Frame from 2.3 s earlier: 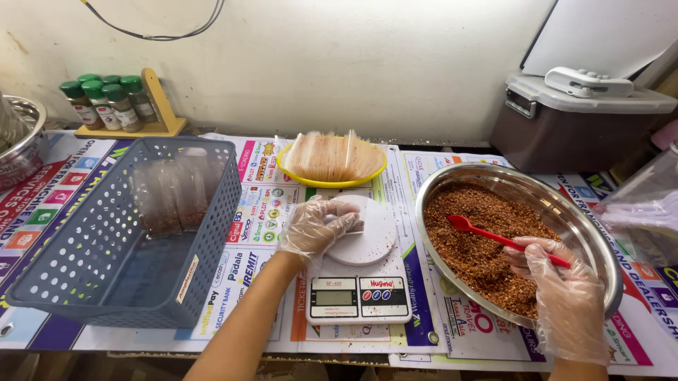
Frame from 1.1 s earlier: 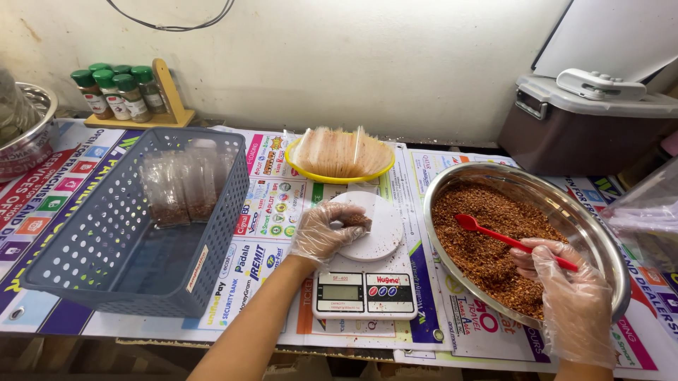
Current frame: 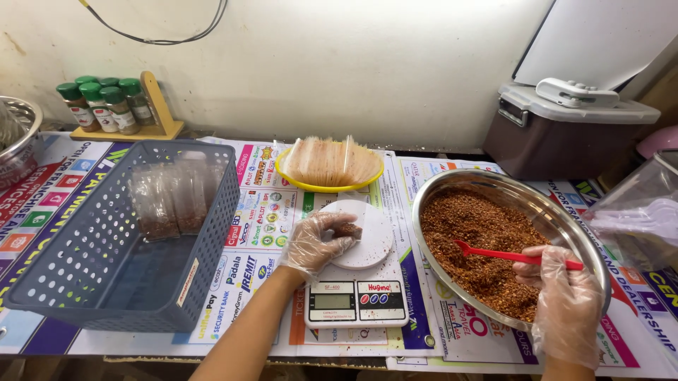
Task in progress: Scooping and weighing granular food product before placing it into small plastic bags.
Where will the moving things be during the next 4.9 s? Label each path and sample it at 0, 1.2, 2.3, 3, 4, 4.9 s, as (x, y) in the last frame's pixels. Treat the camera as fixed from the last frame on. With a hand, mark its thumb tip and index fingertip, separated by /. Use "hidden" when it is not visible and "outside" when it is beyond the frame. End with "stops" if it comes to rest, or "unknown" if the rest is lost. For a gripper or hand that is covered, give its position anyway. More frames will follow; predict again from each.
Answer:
red plastic spoon: (516, 256) (535, 240) (407, 182) (383, 185) (403, 186) (548, 209)
left hand: (351, 241)/(355, 218) (353, 244)/(354, 218) (349, 243)/(354, 221) (352, 238)/(351, 226) (355, 224)/(359, 228) (342, 224)/(349, 219)
right hand: (548, 253)/(531, 252) (564, 252)/(558, 250) (426, 178)/(418, 172) (394, 157)/(390, 170) (433, 163)/(422, 171) (636, 216)/(606, 224)

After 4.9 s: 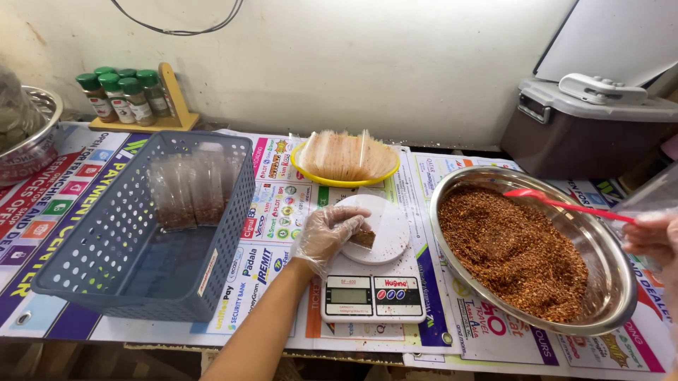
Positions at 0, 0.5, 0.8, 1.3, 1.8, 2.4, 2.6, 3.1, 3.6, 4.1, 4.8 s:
red plastic spoon: (574, 208) (444, 236) (436, 242) (423, 253) (468, 246) (515, 244) (517, 246) stops
left hand: (362, 219)/(370, 214) (358, 215)/(360, 211) (354, 214)/(353, 210) (359, 216)/(364, 209) (364, 222)/(365, 214) (365, 222)/(364, 219) (363, 220)/(362, 212) (370, 225)/(370, 214) (362, 217)/(363, 215) (366, 224)/(365, 213) (364, 223)/(366, 219)
right hand: (672, 217)/(636, 225) (479, 252)/(466, 238) (471, 260)/(459, 245) (456, 265)/(440, 256) (505, 259)/(488, 247) (552, 246)/(539, 245) (553, 246)/(539, 248) (542, 253)/(528, 245) stops

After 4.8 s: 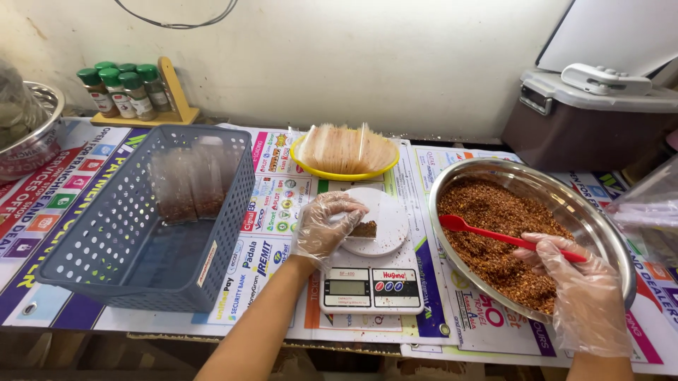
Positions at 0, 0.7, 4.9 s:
red plastic spoon: (511, 239) (515, 234) (397, 213)
small plastic bag of granules: (362, 225) (364, 228) (400, 230)
left hand: (361, 213)/(363, 209) (365, 215)/(367, 211) (401, 211)/(405, 210)
right hand: (539, 245)/(527, 235) (548, 241)/(539, 235) (490, 312)/(484, 269)

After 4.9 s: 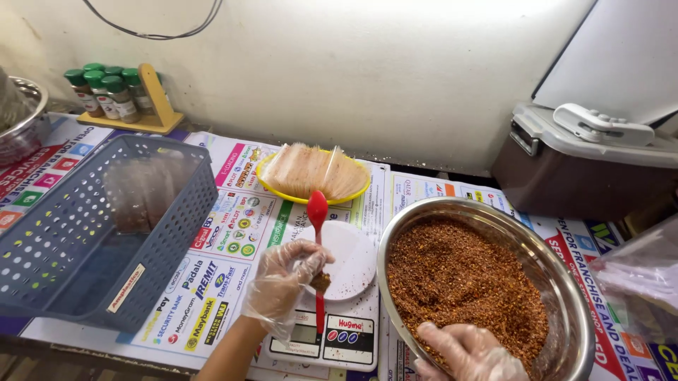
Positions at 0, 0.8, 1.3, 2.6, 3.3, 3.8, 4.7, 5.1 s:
red plastic spoon: (319, 259) (236, 214) (252, 238) (330, 291) (343, 296) (418, 284) (434, 298) (428, 298)
small plastic bag of granules: (319, 278) hidden hidden (339, 300) (356, 313) (341, 285) (350, 283) (360, 279)
steel bowl of granules: (484, 296) (516, 307) (529, 314) (543, 322) stops
blue perforated plastic basket: (101, 233) (101, 233) (115, 252) (143, 264) stops
left hand: (324, 257)/(329, 256) (241, 225)/(246, 234) (257, 254)/(260, 252) (338, 280)/(341, 279) (353, 294)/(356, 296) (341, 274)/(336, 277) (354, 275)/(356, 269) (363, 269)/(363, 262)
right hand: (422, 372)/(419, 325) outside outside/(495, 378) outside/(509, 372) outside/(390, 364) (421, 342)/(416, 326) (433, 351)/(416, 360) (431, 352)/(414, 361)

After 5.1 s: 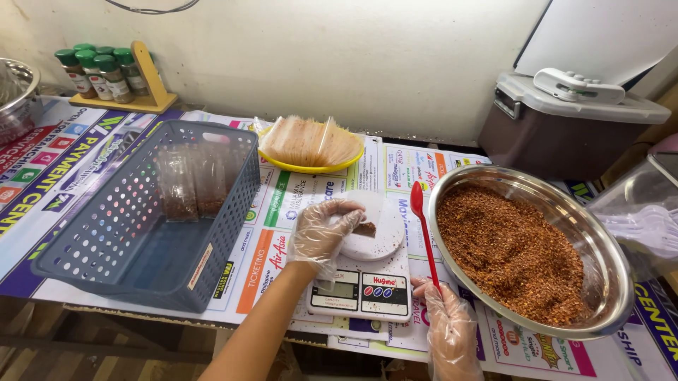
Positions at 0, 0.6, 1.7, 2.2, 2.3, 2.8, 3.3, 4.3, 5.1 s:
red plastic spoon: (426, 241) (425, 241) (420, 241) (418, 240) (419, 241) (419, 242) (422, 241) (516, 233) (502, 244)
small plastic bag of granules: (362, 224) (287, 187) (207, 201) hidden hidden hidden hidden hidden (205, 193)
left hand: (365, 215)/(364, 209) (284, 166)/(288, 155) (212, 191)/(218, 178) (207, 222)/(215, 230) (228, 238)/(219, 236) (227, 229)/(228, 223) (211, 218)/(219, 219) (235, 186)/(239, 162) (342, 158)/(339, 154)
right hand: (430, 289)/(415, 299) (429, 288)/(414, 300) (427, 289)/(412, 300) (425, 289)/(412, 299) (426, 290)/(411, 300) (427, 291)/(412, 299) (429, 291)/(413, 301) (520, 286)/(503, 298) (511, 300)/(501, 295)

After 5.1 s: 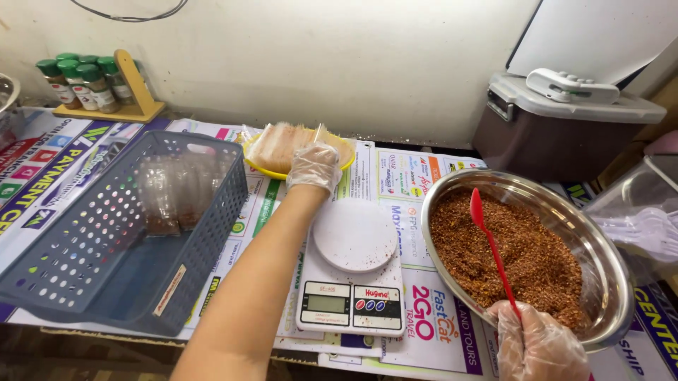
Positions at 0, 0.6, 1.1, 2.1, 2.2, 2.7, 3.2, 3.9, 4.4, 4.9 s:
red plastic spoon: (495, 254) (495, 253) (500, 253) (499, 252) (500, 251) (498, 251) (494, 253) (370, 341) (390, 335) (405, 331)
empty clear plastic bag: hidden (334, 147) (283, 243) (297, 265) (296, 268) (290, 299) (288, 297) (314, 292) (324, 300) (313, 267)
left hand: (332, 166)/(329, 162) (310, 156)/(319, 137) (279, 254)/(276, 246) (272, 267)/(293, 236) (281, 269)/(307, 238) (303, 301)/(301, 301) (290, 308)/(291, 297) (289, 305)/(293, 288) (295, 299)/(324, 280) (305, 269)/(314, 250)
right hand: (505, 312)/(496, 307) (506, 306)/(497, 304) (506, 308)/(499, 309) (511, 307)/(503, 304) (509, 305)/(502, 304) (505, 306)/(499, 305) (504, 308)/(501, 305) outside unknown

